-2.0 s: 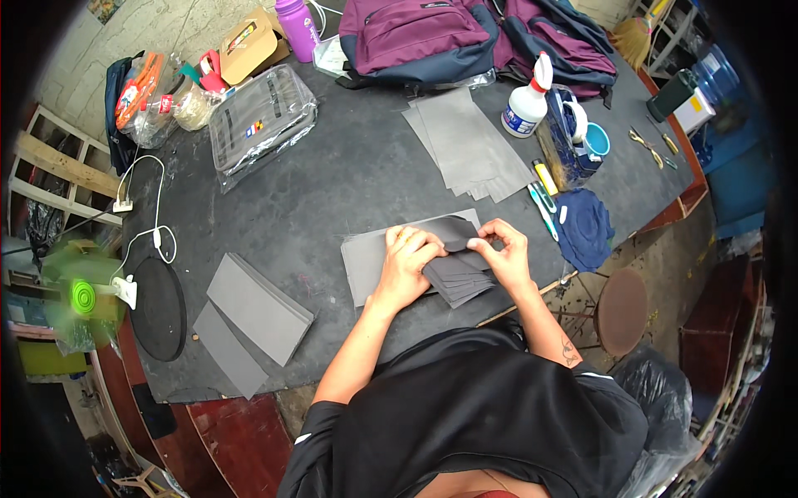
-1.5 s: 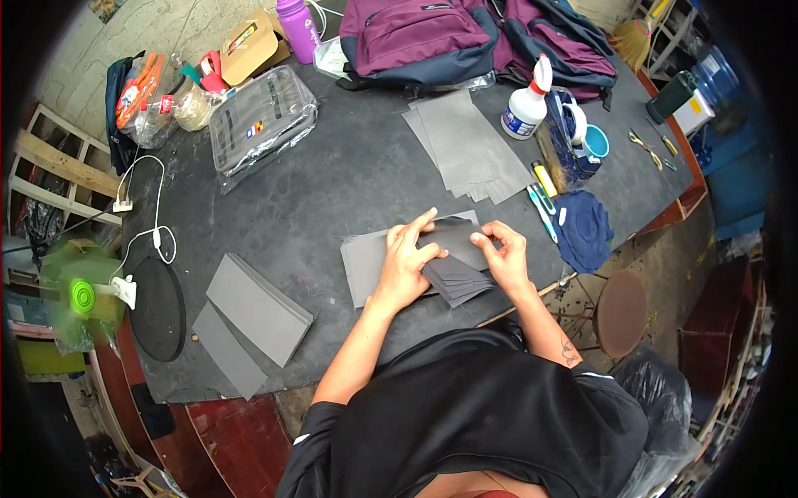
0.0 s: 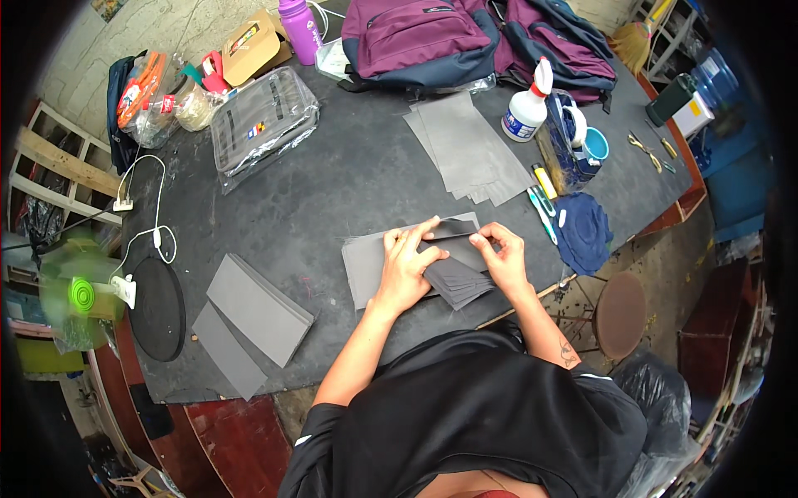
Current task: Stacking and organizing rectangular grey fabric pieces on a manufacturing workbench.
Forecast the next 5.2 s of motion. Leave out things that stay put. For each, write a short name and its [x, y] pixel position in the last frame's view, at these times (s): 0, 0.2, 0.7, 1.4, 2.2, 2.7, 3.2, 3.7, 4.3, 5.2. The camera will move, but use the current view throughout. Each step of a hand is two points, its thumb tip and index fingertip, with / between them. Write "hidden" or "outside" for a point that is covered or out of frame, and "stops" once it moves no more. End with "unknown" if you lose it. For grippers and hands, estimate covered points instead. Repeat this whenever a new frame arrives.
right hand: [473, 236]/[480, 241] [472, 238]/[479, 240] [475, 237]/[479, 241] [487, 218]/[486, 230] [473, 234]/[479, 238] stops

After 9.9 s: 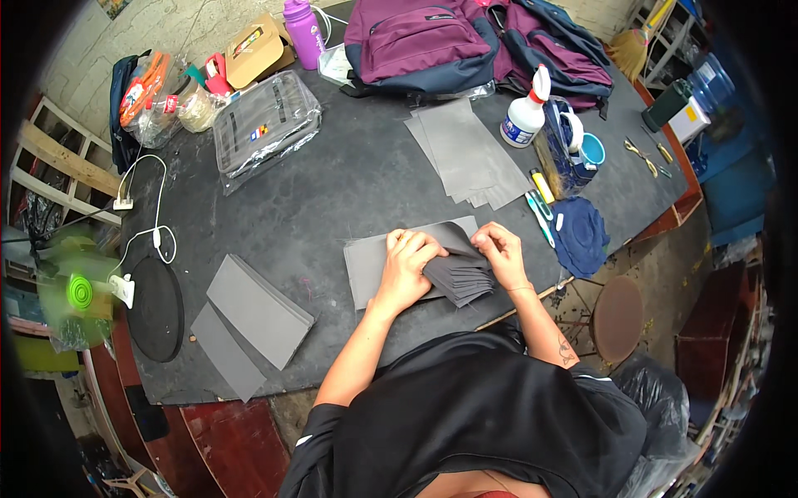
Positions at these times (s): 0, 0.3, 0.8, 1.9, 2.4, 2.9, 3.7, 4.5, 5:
right hand: [468, 242]/[476, 241] [469, 240]/[476, 240] [467, 241]/[477, 242] [469, 241]/[472, 241] [470, 240]/[479, 243] [481, 228]/[488, 236] [475, 231]/[478, 236] [471, 237]/[479, 240] [472, 239]/[475, 241]

